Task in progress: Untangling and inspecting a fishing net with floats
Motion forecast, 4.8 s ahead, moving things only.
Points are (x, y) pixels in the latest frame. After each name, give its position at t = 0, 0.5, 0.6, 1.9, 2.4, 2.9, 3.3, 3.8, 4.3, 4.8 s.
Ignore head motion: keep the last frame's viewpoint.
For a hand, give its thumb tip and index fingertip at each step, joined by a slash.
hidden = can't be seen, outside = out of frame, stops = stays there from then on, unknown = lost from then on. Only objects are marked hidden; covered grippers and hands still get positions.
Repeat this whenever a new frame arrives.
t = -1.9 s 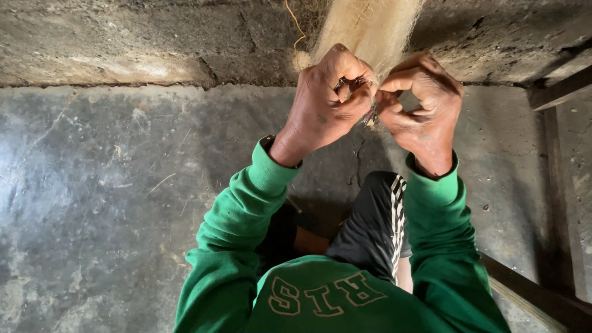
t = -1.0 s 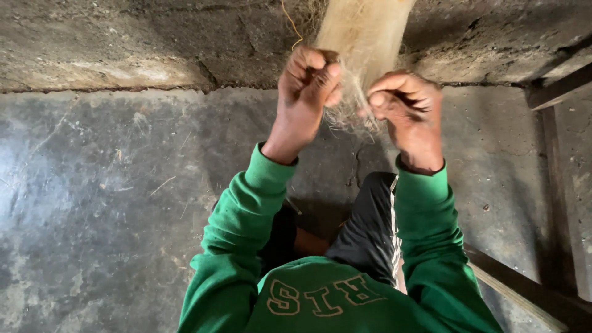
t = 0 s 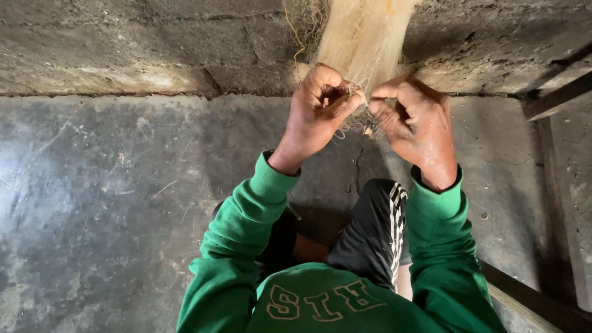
left hand: (355, 96)/(339, 90) (364, 92)/(358, 85) (361, 93)/(357, 89) (363, 86)/(350, 77) (340, 95)/(329, 112) (365, 95)/(368, 104) (370, 91)/(368, 101) (351, 91)/(358, 100) (344, 93)/(358, 95) (351, 90)/(359, 101)
right hand: (367, 105)/(372, 101) (376, 93)/(380, 100) (375, 96)/(381, 99) (391, 90)/(378, 96) (374, 95)/(383, 96) (371, 94)/(383, 99) (381, 97)/(385, 95) (375, 95)/(384, 97) (373, 95)/(378, 98) (373, 89)/(380, 98)

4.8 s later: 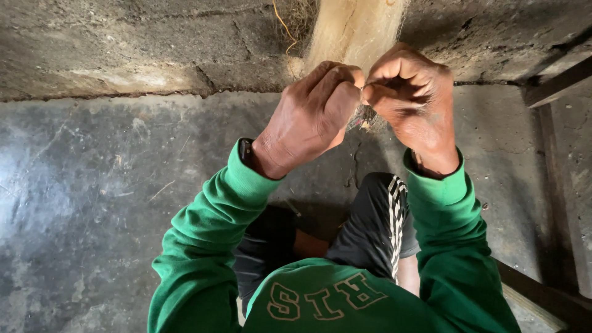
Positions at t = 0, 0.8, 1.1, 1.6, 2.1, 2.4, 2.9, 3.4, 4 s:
left hand: (342, 87)/(350, 98) (349, 81)/(355, 92) (352, 84)/(359, 93) (351, 85)/(354, 84) (339, 87)/(354, 87) (346, 83)/(354, 90) (355, 84)/(363, 84) (324, 95)/(315, 105) (330, 98)/(319, 113)
right hand: (366, 85)/(373, 93) (384, 79)/(370, 81) (385, 80)/(371, 84) (370, 81)/(373, 79) (379, 73)/(370, 84) (376, 77)/(372, 85) (372, 78)/(376, 84) (369, 83)/(372, 83) (368, 94)/(363, 100)

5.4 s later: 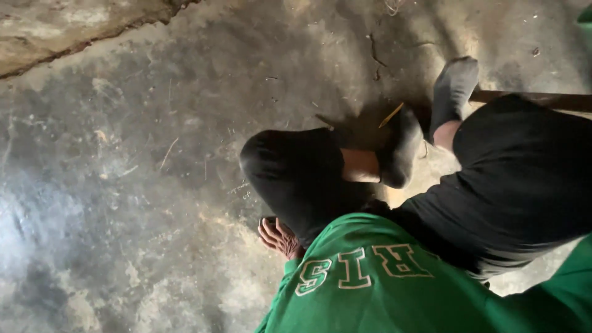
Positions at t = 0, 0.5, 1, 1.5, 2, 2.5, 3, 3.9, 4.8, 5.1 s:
beige fishing net with yellow floats: hidden (388, 21) outside outside outside outside outside outside outside outside
left hand: (287, 226)/(274, 221) (275, 264)/(266, 260) unknown
right hand: (513, 0)/(504, 18) (513, 19)/(510, 20) outside/(490, 14) (530, 27)/(512, 2) (551, 32)/(536, 3) (567, 6)/outside outside outside outside outside

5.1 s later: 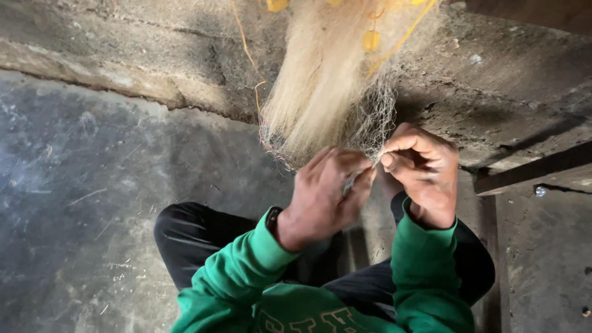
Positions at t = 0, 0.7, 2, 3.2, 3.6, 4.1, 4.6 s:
left hand: (372, 171)/(367, 165) (368, 158)/(368, 156) (369, 152)/(375, 148) (368, 167)/(358, 157) (369, 160)/(368, 158) (375, 158)/(377, 152) (379, 157)/(374, 153)
right hand: (378, 154)/(382, 154) (373, 155)/(377, 156) (404, 142)/(399, 139) (390, 170)/(393, 156) (367, 184)/(382, 160) (391, 156)/(397, 152) (395, 163)/(394, 154)

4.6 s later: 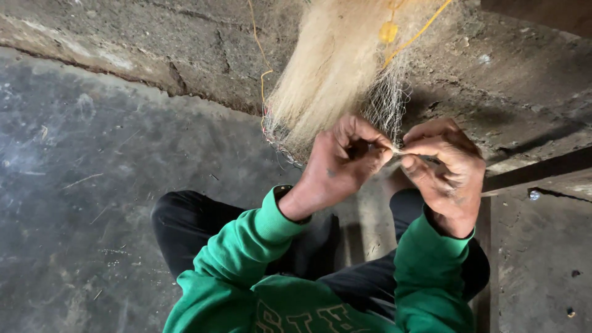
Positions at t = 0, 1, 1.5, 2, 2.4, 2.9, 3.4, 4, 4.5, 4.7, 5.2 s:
beige fishing net with yellow floats: (335, 63) (339, 60) (340, 60) (340, 58) (336, 68) (338, 67) (342, 61) (347, 59) (344, 39) (350, 25) (356, 20)
left hand: (389, 152)/(384, 148) (381, 155)/(390, 141) (378, 148)/(383, 144) (361, 146)/(371, 137) (359, 165)/(364, 154) (358, 160)/(363, 154) (342, 151)/(343, 149) (332, 155)/(325, 145) (290, 141)/(282, 134) (279, 130)/(268, 123) (286, 114)/(278, 104)
right hand: (405, 158)/(404, 150) (402, 146)/(399, 153) (397, 150)/(394, 152) (381, 156)/(385, 158) (367, 152)/(372, 152) (369, 142)/(367, 149) (352, 148)/(358, 149) (343, 149)/(345, 145) (301, 136)/(305, 134) (287, 127)/(290, 128) (291, 120)/(294, 117)

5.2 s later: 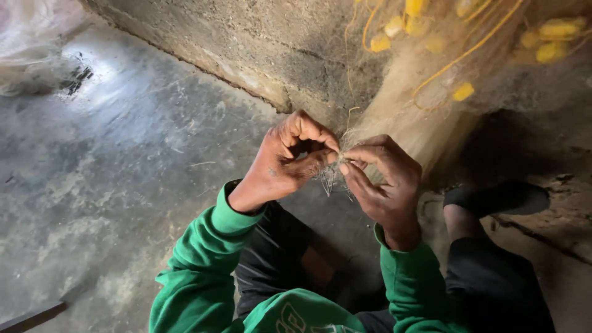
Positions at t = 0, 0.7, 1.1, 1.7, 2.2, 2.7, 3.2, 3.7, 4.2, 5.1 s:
beige fishing net with yellow floats: (424, 81) (430, 94) (426, 96) stops
left hand: (338, 153)/(332, 143) (346, 171)/(336, 169) (341, 180)/(333, 177) (342, 197)/(343, 192) (333, 180)/(313, 186) (338, 180)/(320, 187) (347, 184)/(327, 191) (342, 183)/(341, 188) (337, 176)/(339, 188) (336, 186)/(333, 194)
right hand: (342, 159)/(345, 157) (351, 175)/(351, 181) (360, 183)/(362, 183) (355, 178)/(357, 180) (364, 178)/(364, 181) (348, 176)/(348, 184) (354, 180)/(358, 185) (354, 175)/(355, 182) stops

